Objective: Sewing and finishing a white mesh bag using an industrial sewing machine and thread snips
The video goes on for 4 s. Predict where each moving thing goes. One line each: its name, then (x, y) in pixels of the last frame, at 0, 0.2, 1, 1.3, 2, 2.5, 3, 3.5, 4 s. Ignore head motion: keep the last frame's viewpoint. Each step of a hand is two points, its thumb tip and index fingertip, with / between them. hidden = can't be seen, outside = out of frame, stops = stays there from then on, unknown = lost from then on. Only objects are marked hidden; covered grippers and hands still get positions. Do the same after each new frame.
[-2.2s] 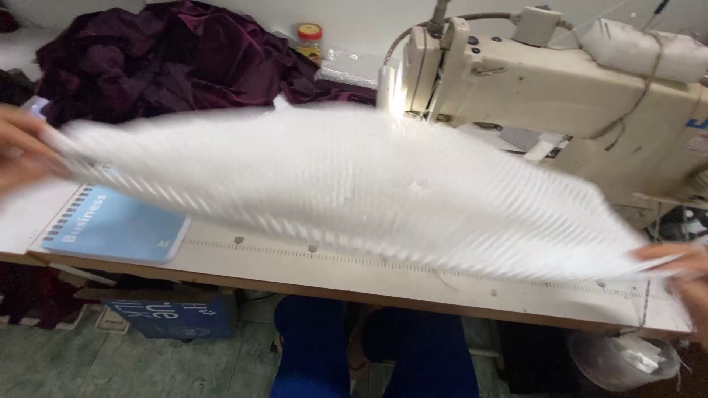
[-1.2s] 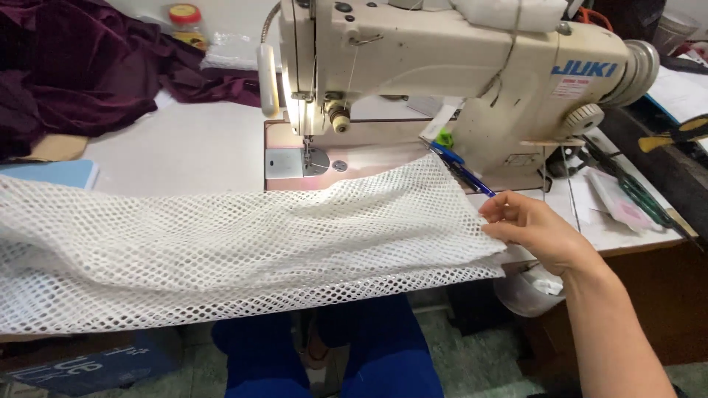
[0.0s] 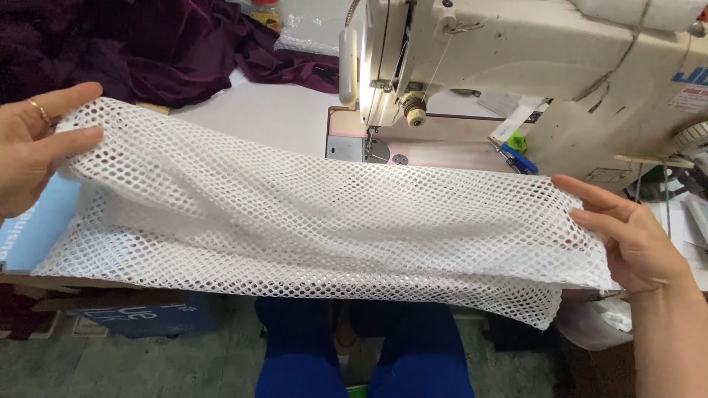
white mesh bag: (326, 221) (325, 221) (329, 214) (319, 210) (323, 218) (323, 220) (317, 224) (320, 215) (315, 211)
left hand: (100, 130)/(98, 87) (126, 161)/(116, 116) (140, 166)/(145, 139) (84, 181)/(103, 134) (117, 203)/(128, 151) (139, 206)/(136, 154) (233, 204)/(231, 164) (229, 206)/(214, 166) (293, 234)/(303, 191)
right hand: (568, 212)/(556, 184) (543, 225)/(530, 195) (529, 189)/(530, 165) (551, 213)/(548, 182) (551, 233)/(544, 194) (542, 236)/(528, 212) (490, 241)/(478, 198) (507, 240)/(504, 206) (505, 234)/(496, 204)

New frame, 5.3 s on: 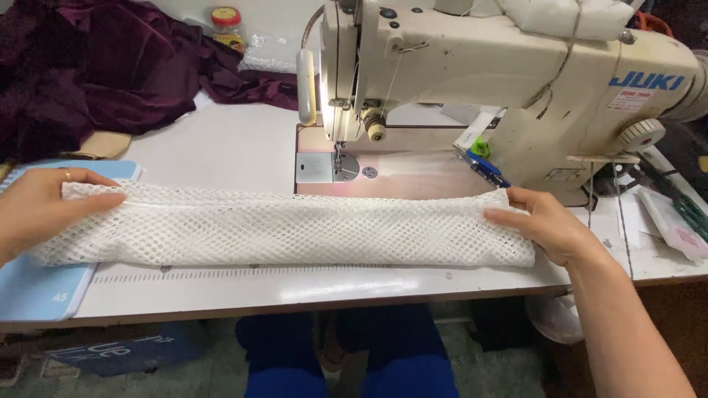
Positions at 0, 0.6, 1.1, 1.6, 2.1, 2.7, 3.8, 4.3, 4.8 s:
white mesh bag: (293, 230) (299, 230) (299, 227) (292, 226) (217, 229) (257, 243) (244, 210) (261, 218) (235, 236)
left hand: (118, 197)/(112, 196) (98, 184)/(79, 156) (362, 243)/(354, 200) (357, 281)/(355, 279) (237, 297)/(248, 275) (287, 324)/(282, 229) (213, 194)/(180, 157) (268, 187)/(259, 157) (243, 210)/(226, 208)
right hand: (487, 215)/(490, 203) (496, 220)/(508, 202) (501, 218)/(505, 222) (323, 158)/(321, 139) (157, 144)/(172, 144) (303, 228)/(279, 229) (268, 215)/(272, 210) (275, 194)/(283, 163) (249, 248)/(241, 195)

